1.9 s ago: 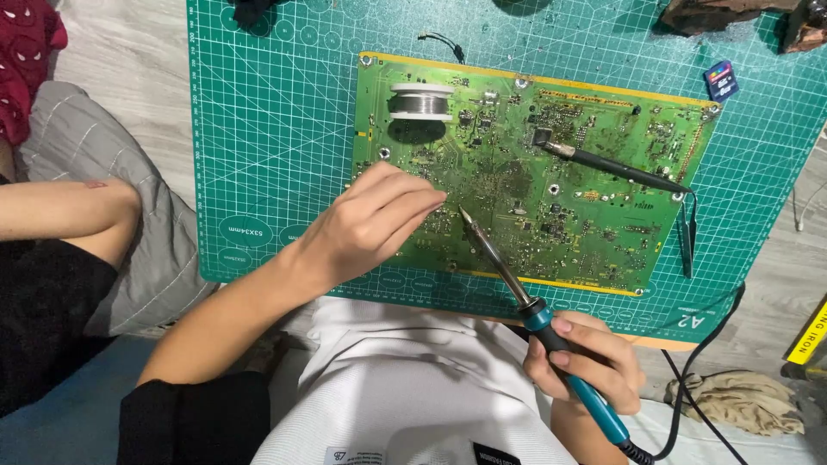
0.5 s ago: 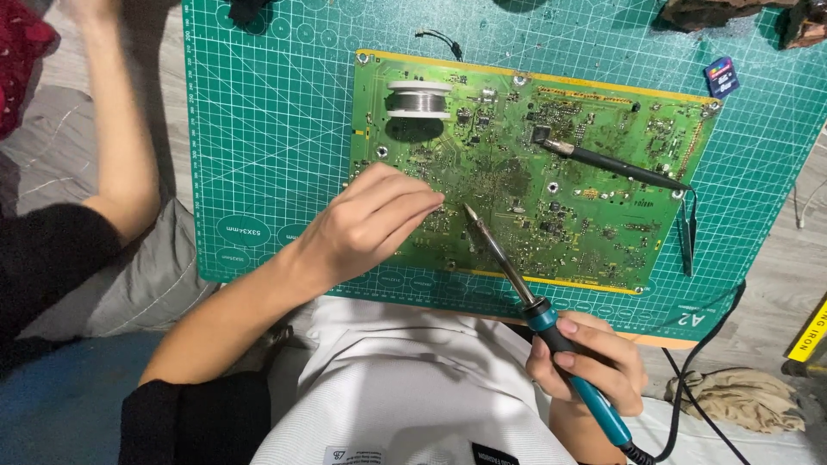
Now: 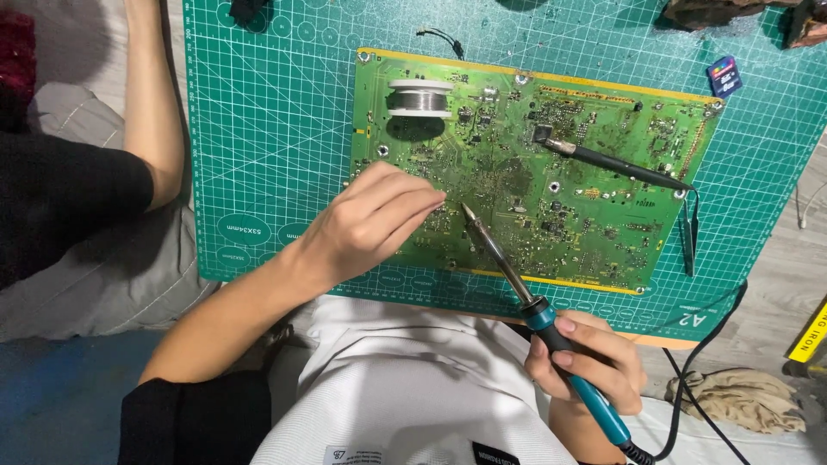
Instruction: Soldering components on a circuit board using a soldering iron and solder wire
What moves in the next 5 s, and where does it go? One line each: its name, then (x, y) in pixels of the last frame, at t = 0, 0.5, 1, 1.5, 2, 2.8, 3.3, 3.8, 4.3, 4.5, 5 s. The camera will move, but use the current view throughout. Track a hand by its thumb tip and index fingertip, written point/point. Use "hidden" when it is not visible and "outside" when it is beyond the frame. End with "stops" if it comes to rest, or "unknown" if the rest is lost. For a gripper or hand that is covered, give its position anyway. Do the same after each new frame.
teal and black soldering iron: (538, 313) (532, 311) (526, 313) (524, 312) (523, 312) (533, 316) (558, 304) (544, 307) (536, 307) (531, 309) (528, 311)
right hand: (537, 346)/(564, 358) (529, 341)/(557, 356) (525, 345)/(548, 354) (522, 340)/(546, 350) (519, 343)/(545, 352) (530, 348)/(561, 359) (561, 330)/(602, 338) (547, 334)/(589, 344) (534, 333)/(578, 344) (527, 334)/(569, 348) (524, 330)/(555, 358)

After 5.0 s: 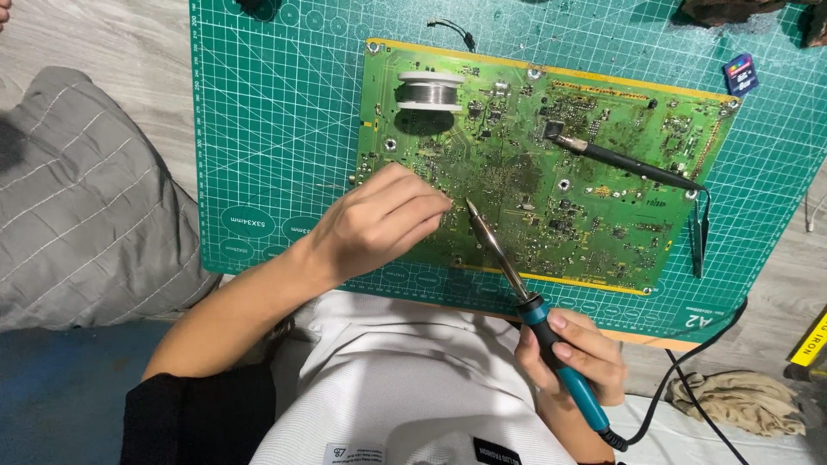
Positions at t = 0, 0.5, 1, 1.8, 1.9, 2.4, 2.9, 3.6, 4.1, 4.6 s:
teal and black soldering iron: (532, 310) (534, 314) (526, 312) (519, 312) stops
right hand: (529, 329)/(559, 358) (521, 337)/(560, 353) (515, 336)/(555, 357) (502, 334)/(530, 354) (501, 333)/(524, 352) (502, 340)/(517, 348) (497, 343)/(510, 347) (511, 357)/(508, 353) (511, 349)/(508, 346) (512, 359)/(510, 353)

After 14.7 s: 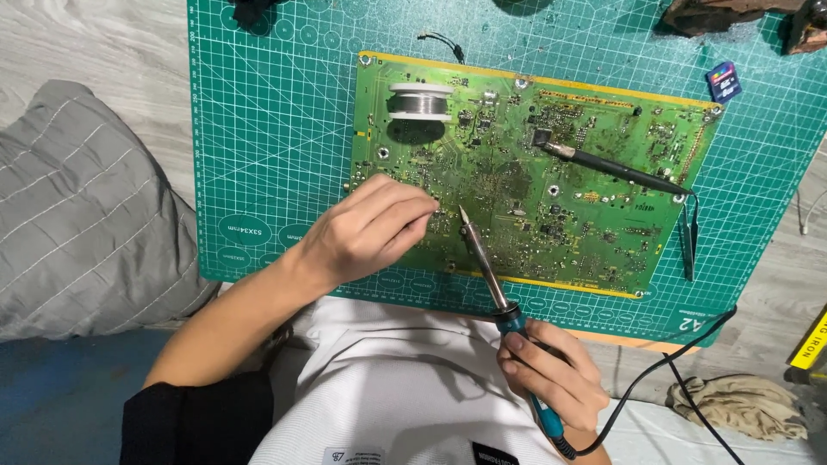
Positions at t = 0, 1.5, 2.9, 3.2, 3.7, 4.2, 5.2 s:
teal and black soldering iron: (509, 319) (508, 319) (597, 332) (670, 317) (687, 297) (655, 293) (651, 308)
white spool of solder wire: (420, 102) (420, 102) (420, 102) (420, 102) (436, 133) (444, 218) (431, 253)
left hand: (427, 211)/(432, 208) (428, 211)/(434, 208) (419, 208)/(433, 205) (430, 168)/(418, 94) (438, 163)/(439, 110) (435, 231)/(455, 210) (448, 280)/(442, 263)
right hand: (497, 356)/(507, 355) (497, 353)/(508, 356) (591, 353)/(630, 378) (684, 338)/(709, 342) (707, 317)/(727, 315) (678, 308)/(690, 302) (676, 322)/(686, 318)

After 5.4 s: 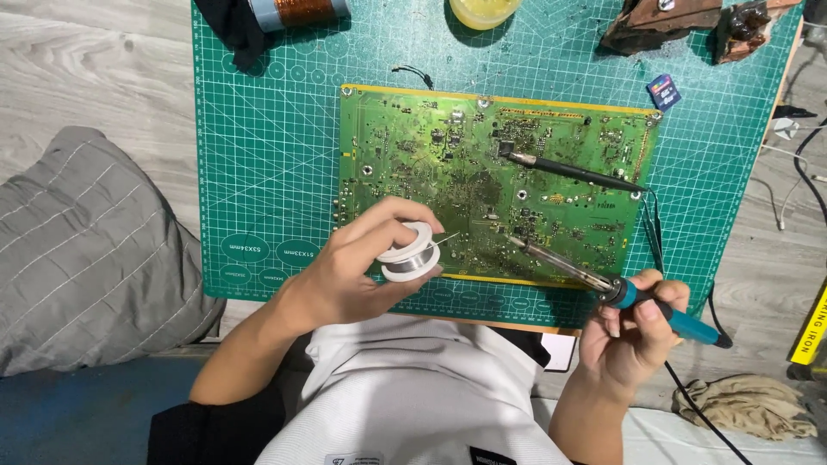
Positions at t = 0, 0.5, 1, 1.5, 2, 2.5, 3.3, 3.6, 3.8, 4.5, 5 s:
teal and black soldering iron: (619, 293) (609, 289) (612, 294) (603, 298) (602, 299) (589, 301) (589, 307) stops
white spool of solder wire: (408, 251) (425, 247) (424, 250) (414, 266) (405, 270) (408, 279) (431, 277) (427, 271) (429, 274) (433, 277) (435, 278)
left hand: (436, 272)/(421, 255) (434, 279)/(422, 264) (407, 267)/(417, 259) (413, 283)/(419, 282) (412, 293)/(407, 290) (418, 300)/(405, 300) (427, 302)/(432, 292) (422, 295)/(425, 290) (424, 297)/(428, 290) (427, 303)/(432, 295) (430, 303)/(435, 298)
right hand: (645, 304)/(658, 299) (623, 301)/(646, 302) (624, 308)/(650, 307) (615, 315)/(642, 311) (618, 315)/(643, 313) (603, 316)/(633, 314) (602, 320)/(634, 317) (612, 315)/(635, 309) stops

